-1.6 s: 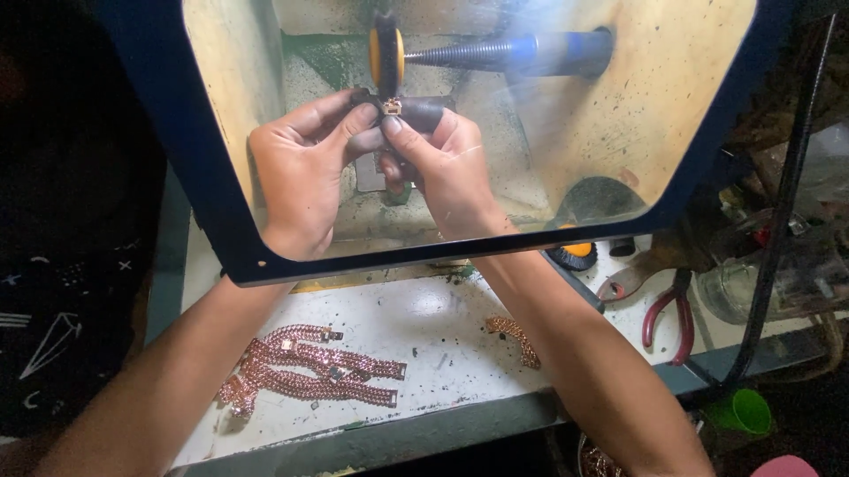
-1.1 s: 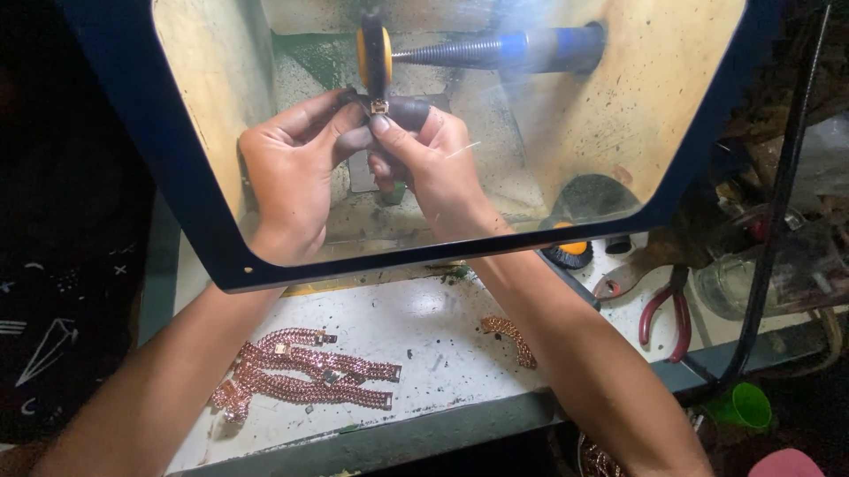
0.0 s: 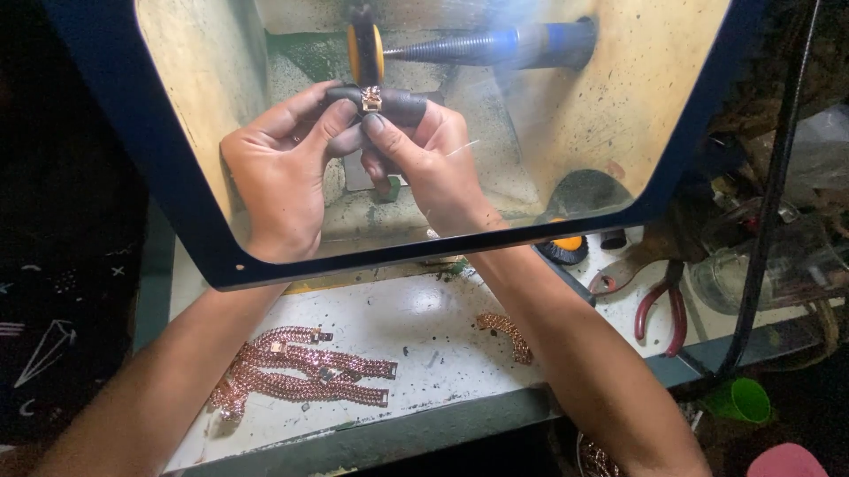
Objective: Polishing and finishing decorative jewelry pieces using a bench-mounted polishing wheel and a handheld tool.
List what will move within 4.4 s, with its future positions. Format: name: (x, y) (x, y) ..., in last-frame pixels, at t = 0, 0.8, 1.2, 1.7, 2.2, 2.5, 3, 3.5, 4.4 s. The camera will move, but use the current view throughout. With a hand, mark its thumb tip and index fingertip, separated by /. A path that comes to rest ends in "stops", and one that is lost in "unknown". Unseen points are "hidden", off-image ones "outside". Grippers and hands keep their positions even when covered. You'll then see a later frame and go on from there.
rose-gold chain bracelet: (371, 102) (373, 122) (367, 124) (373, 153) (368, 130) (376, 133) (375, 124) (376, 128) (367, 116)
left hand: (354, 103)/(341, 78) (365, 140)/(351, 117) (373, 146)/(370, 137) (364, 134)/(356, 121) (356, 115)/(372, 116) (365, 106)/(366, 98) (364, 98)/(362, 91) (362, 94)/(361, 84) (351, 97)/(353, 85)
right hand: (366, 120)/(346, 100) (371, 156)/(346, 118) (369, 172)/(350, 136) (407, 115)/(393, 114) (365, 144)/(353, 137) (361, 117)/(356, 113) (361, 125)/(354, 112) (361, 111)/(343, 113) (354, 124)/(341, 119)

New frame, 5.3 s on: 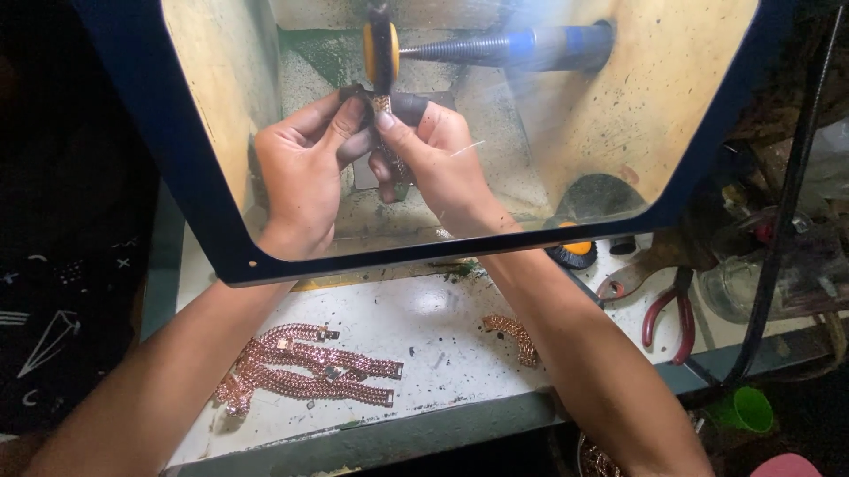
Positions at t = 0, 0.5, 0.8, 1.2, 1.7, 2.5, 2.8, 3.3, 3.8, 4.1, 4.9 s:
rose-gold chain bracelet: (383, 111) (384, 110) (386, 106) (384, 112) (386, 103) (380, 105) (382, 100) (380, 98) (372, 104) (365, 102) (386, 144)
left hand: (364, 101)/(373, 86) (365, 104)/(364, 82) (368, 100)/(375, 84) (363, 103)/(361, 80) (365, 96)/(359, 84) (360, 101)/(363, 85) (364, 100)/(376, 82) (367, 106)/(364, 84) (363, 108)/(356, 83) (319, 109)/(305, 79) (396, 170)/(387, 123)
right hand: (375, 116)/(356, 118) (377, 126)/(364, 113) (375, 113)/(360, 113) (375, 131)/(363, 117) (368, 109)/(360, 129) (371, 114)/(358, 127) (373, 99)/(364, 139) (373, 101)/(364, 126) (371, 113)/(351, 102) (434, 130)/(417, 105) (382, 136)/(388, 113)

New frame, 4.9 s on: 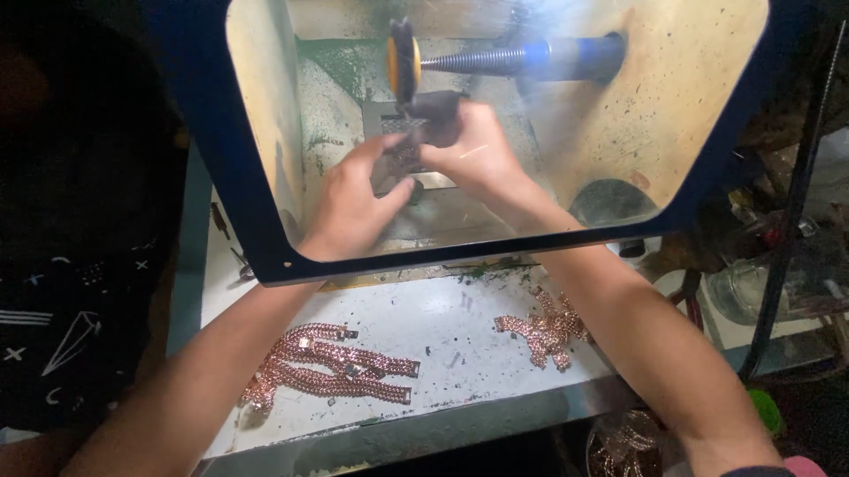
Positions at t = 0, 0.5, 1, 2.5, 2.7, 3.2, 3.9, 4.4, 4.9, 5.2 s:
rose-gold chain bracelet: (403, 154) (472, 317) (490, 342) (465, 314) (430, 193) (403, 111) (389, 125) (409, 112) (404, 127) (411, 113)
left hand: (411, 178)/(403, 133) (448, 307)/(447, 322) (437, 334)/(426, 368) (425, 252)/(437, 235) (419, 176)/(413, 154) (387, 94)/(374, 81) (359, 135)/(371, 112) (376, 111)/(379, 102) (375, 127)/(379, 112) (388, 112)/(384, 113)
right hand: (399, 146)/(404, 124) (494, 333)/(456, 275) (541, 381)/(548, 322) (426, 294)/(439, 267) (423, 202)/(427, 220) (424, 107)/(443, 122) (413, 132)/(402, 139) (426, 114)/(429, 120) (422, 129)/(411, 140) (425, 101)/(415, 121)

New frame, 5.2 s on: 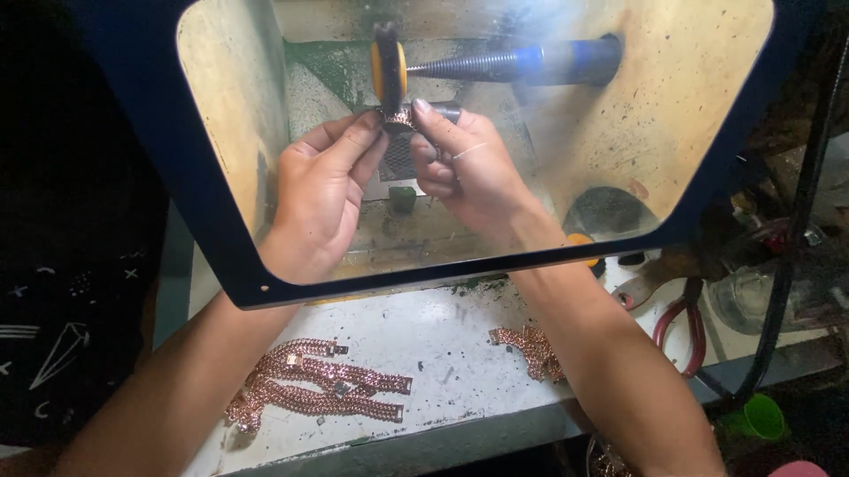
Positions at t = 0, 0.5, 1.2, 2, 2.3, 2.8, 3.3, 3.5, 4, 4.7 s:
rose-gold chain bracelet: (399, 118) (384, 136) (391, 115) (394, 117) (390, 135) (402, 114) (393, 135) (400, 122) (382, 120) (391, 116)
left hand: (376, 117)/(373, 117) (360, 134)/(354, 122) (372, 109)/(370, 108) (376, 106)/(372, 102) (372, 133)/(363, 110) (377, 104)/(372, 100) (383, 129)/(370, 111) (392, 118)/(383, 107) (359, 113)/(350, 105) (377, 106)/(374, 100)
right hand: (414, 104)/(404, 125) (401, 136)/(391, 142) (406, 125)/(394, 123) (413, 116)/(402, 123) (401, 131)/(392, 136) (419, 109)/(414, 121) (398, 138)/(390, 139) (407, 118)/(396, 131) (392, 136)/(380, 134) (401, 117)/(397, 127)

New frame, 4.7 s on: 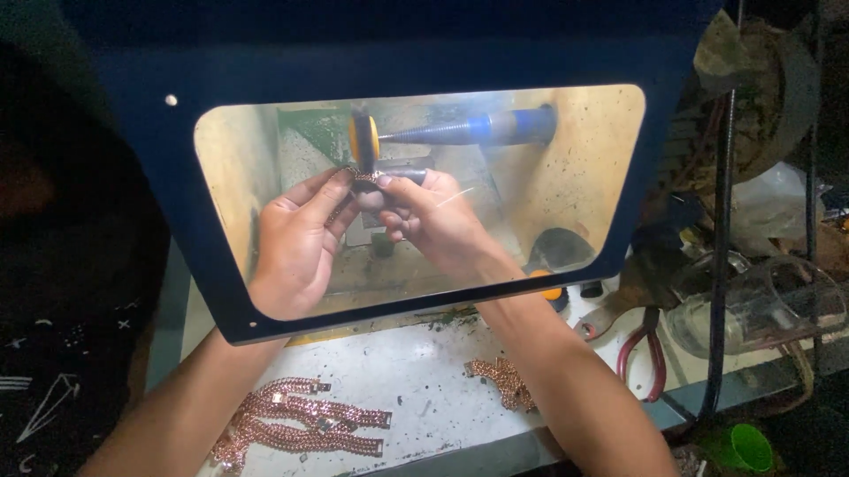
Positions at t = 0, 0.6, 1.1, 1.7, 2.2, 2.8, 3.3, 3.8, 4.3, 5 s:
rose-gold chain bracelet: (366, 176) (349, 177) (358, 209) (368, 204) (369, 190) stops
left hand: (353, 169)/(351, 164) (342, 181)/(336, 173) (373, 220)/(361, 188) (372, 206)/(365, 197) (365, 190)/(350, 175) (367, 175)/(353, 164) (368, 175)/(357, 164) (363, 169)/(356, 163) (370, 173)/(359, 164) (361, 168)/(351, 161)
right hand: (375, 177)/(372, 185) (364, 180)/(362, 193) (370, 193)/(369, 205) (374, 202)/(365, 202) (356, 203)/(349, 204) (362, 182)/(359, 188) stops

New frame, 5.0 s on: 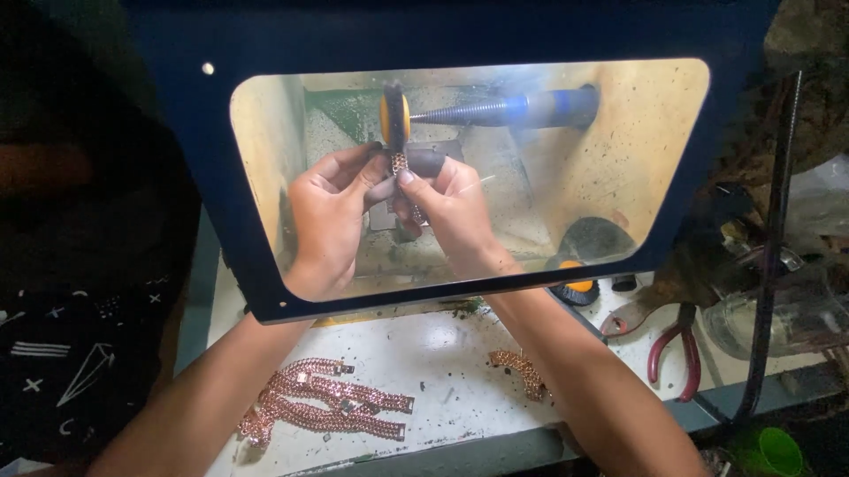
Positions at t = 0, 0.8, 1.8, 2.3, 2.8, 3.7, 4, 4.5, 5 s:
left hand: (390, 149)/(379, 141) (391, 152)/(379, 142) (381, 145)/(373, 138) (381, 149)/(374, 136) (377, 151)/(367, 139) (379, 154)/(368, 141) (384, 154)/(373, 142) (384, 154)/(374, 141) (379, 180)/(363, 160)
right hand: (392, 166)/(382, 169) (389, 170)/(383, 171) (387, 164)/(380, 162) (391, 164)/(384, 162) (384, 168)/(377, 167) (386, 169)/(375, 165) (390, 171)/(377, 167) (390, 170)/(379, 169) (388, 195)/(379, 187)

